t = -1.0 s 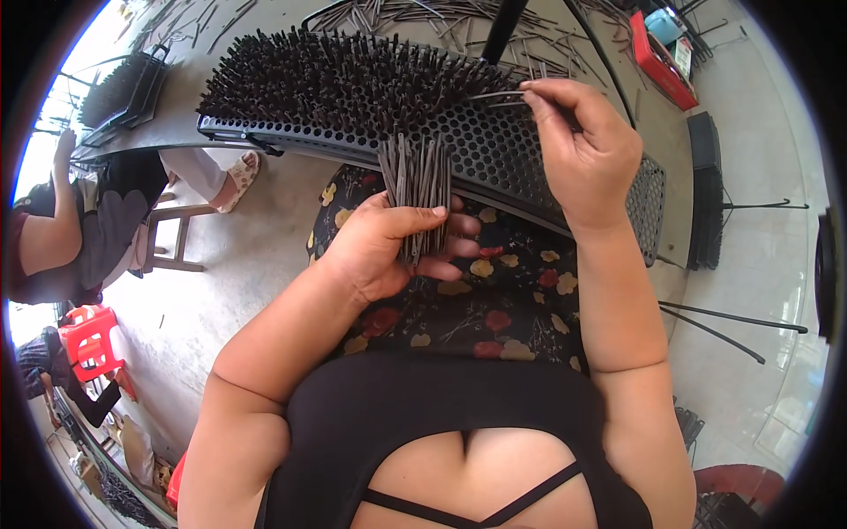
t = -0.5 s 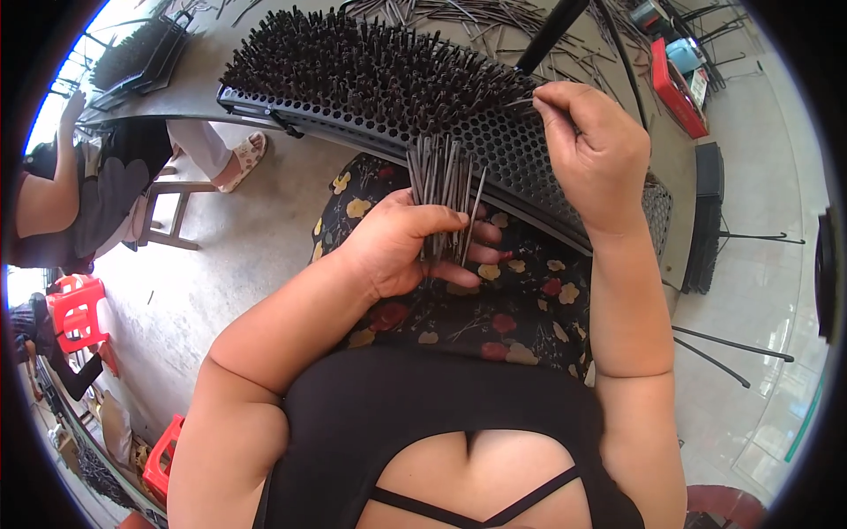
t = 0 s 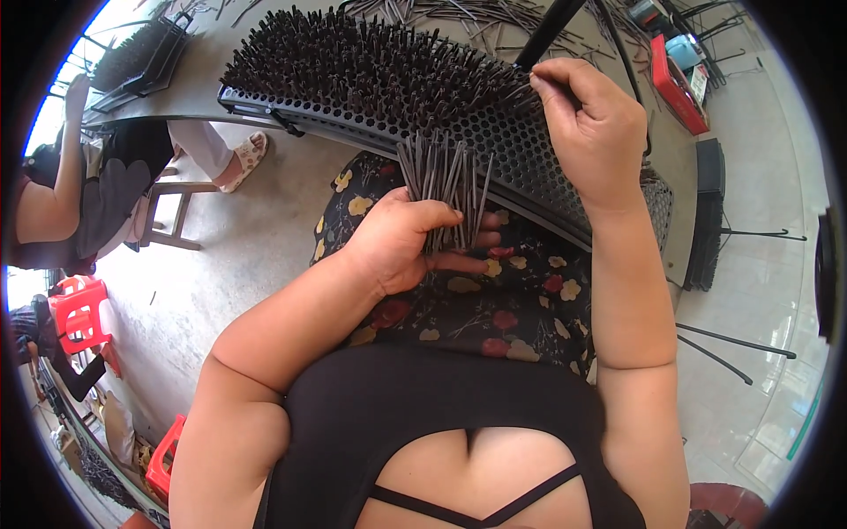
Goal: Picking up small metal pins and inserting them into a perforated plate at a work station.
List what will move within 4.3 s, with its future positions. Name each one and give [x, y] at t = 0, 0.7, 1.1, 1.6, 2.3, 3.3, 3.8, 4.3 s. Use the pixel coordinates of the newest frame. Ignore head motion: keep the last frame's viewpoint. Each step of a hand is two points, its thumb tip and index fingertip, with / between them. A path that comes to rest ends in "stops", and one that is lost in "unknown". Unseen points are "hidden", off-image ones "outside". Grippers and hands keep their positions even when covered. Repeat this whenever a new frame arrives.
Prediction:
bundle of dark metal pins: [446, 190] [434, 177] [444, 175] [444, 178] [447, 180] [454, 182] [449, 189] [445, 185]
small pinch of metal pins: hidden hidden [549, 136] [549, 116] [512, 92] hidden hidden hidden
small pinch of metal pins: hidden hidden hidden hidden hidden [527, 179] [571, 123] [535, 102]
left hand: [461, 207]/[478, 195] [460, 207]/[466, 201] [468, 212]/[473, 203] [464, 212]/[466, 208] [467, 214]/[469, 210] [482, 216]/[487, 205] [472, 203]/[483, 204] [464, 199]/[475, 201]
right hand: [540, 79]/[543, 71] [517, 104]/[520, 87] [564, 120]/[568, 102] [570, 116]/[577, 100] [530, 99]/[519, 79] [562, 152]/[565, 136] [595, 117]/[601, 106] [551, 114]/[549, 96]

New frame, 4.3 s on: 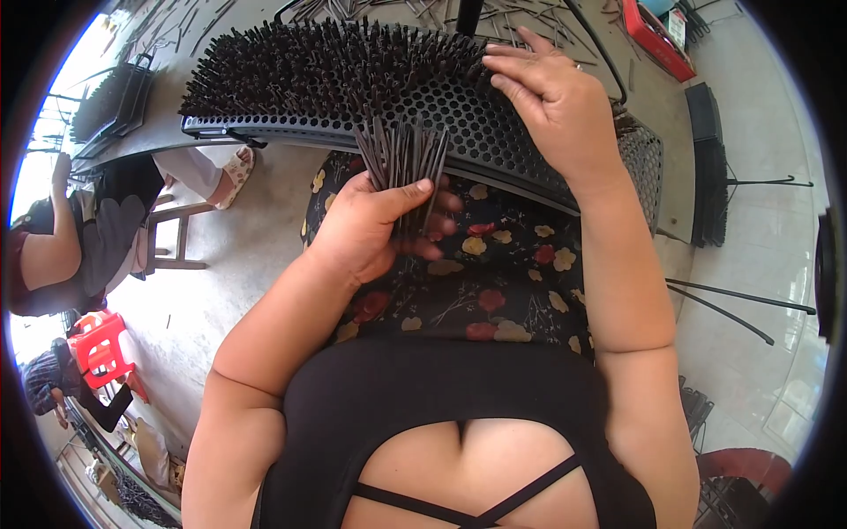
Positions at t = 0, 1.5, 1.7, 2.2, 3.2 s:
bundle of dark metal pins: [404, 169] [426, 160] [433, 160] [441, 159] [438, 170]
small pinch of metal pins: hidden hidden hidden [540, 134] [542, 81]
left hand: [424, 180]/[440, 180] [448, 183]/[455, 184] [454, 188]/[460, 182] [466, 195]/[466, 187] [457, 182]/[472, 184]
right hand: [501, 76]/[495, 57] [542, 74]/[542, 64] [509, 125]/[518, 93] [576, 118]/[591, 102] [562, 84]/[561, 67]

